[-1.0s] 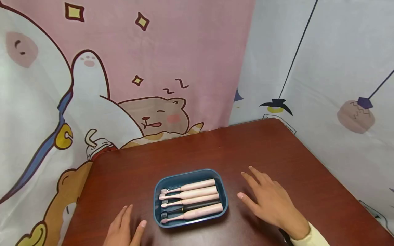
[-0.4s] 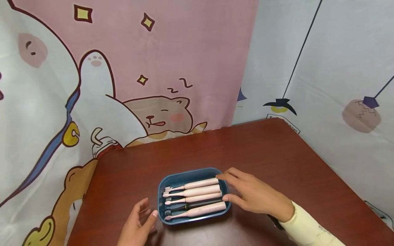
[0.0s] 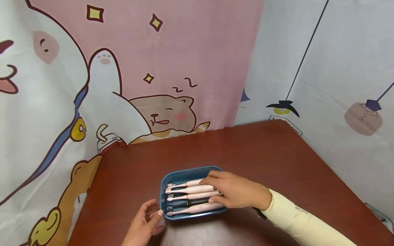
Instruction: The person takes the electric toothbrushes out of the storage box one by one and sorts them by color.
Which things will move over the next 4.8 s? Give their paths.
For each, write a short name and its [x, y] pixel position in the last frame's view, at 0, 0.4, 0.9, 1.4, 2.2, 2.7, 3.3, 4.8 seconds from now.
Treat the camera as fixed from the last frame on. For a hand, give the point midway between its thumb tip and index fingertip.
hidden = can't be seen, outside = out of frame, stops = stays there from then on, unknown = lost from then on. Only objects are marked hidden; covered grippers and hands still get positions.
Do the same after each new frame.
pink electric toothbrush: [198, 208] [198, 208] [198, 208] [198, 208] [193, 209] [191, 211] [186, 210] [201, 200]
right hand: [209, 195] [201, 199] [198, 203] [198, 204] [196, 212] [197, 214] [193, 214] [199, 202]

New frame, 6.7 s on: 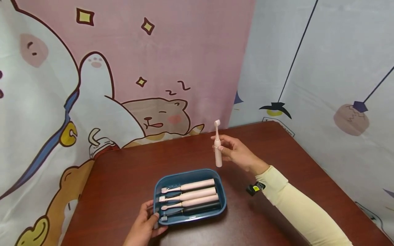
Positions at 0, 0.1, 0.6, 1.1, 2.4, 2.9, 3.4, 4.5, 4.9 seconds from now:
pink electric toothbrush: [218, 147] [220, 145] [235, 135] [253, 129] [262, 128] [264, 128] [263, 128] [259, 128] [259, 128]
right hand: [219, 144] [221, 142] [239, 132] [258, 125] [270, 124] [271, 124] [273, 124] [261, 123] [232, 135]

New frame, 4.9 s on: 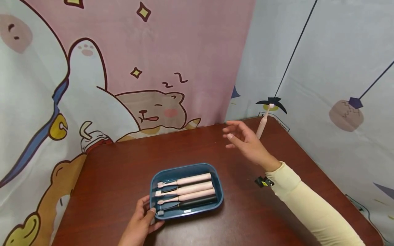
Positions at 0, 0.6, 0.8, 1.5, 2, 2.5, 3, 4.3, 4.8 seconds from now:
right hand: [231, 130] [201, 160] [197, 165] [191, 186] [190, 192] [186, 195] [186, 197] [185, 213] [182, 213]

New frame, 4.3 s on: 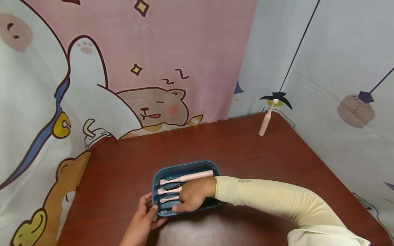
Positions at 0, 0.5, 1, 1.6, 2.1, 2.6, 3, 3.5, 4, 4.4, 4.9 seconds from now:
black electric toothbrush: [195, 205] [195, 205] [196, 206] [196, 205] [193, 201] [187, 192] [178, 177] [166, 153] [161, 144] [155, 148] [155, 151]
pink electric toothbrush: [179, 197] [178, 194] [180, 201] [182, 203] [188, 198] stops
right hand: [186, 211] [183, 210] [174, 207] [194, 209] [190, 202] [181, 190] [172, 171] [165, 146] [162, 138] [156, 144] [155, 147]

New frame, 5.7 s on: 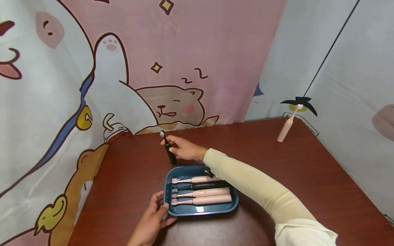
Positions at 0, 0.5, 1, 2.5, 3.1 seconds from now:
right hand: [169, 147] [173, 142] [181, 143] [190, 197] [187, 203]

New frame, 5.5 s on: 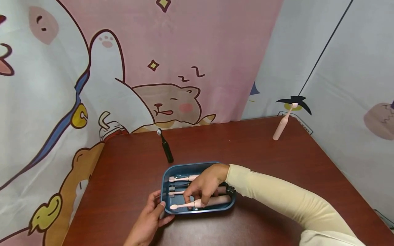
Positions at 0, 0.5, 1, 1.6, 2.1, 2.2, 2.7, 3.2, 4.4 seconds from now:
pink electric toothbrush: [203, 202] [203, 198] [197, 195] [194, 186] [198, 175] [199, 173] [204, 162] [210, 157] [226, 147]
right hand: [202, 209] [199, 203] [192, 197] [192, 186] [196, 174] [198, 171] [204, 158] [212, 152] [230, 141]

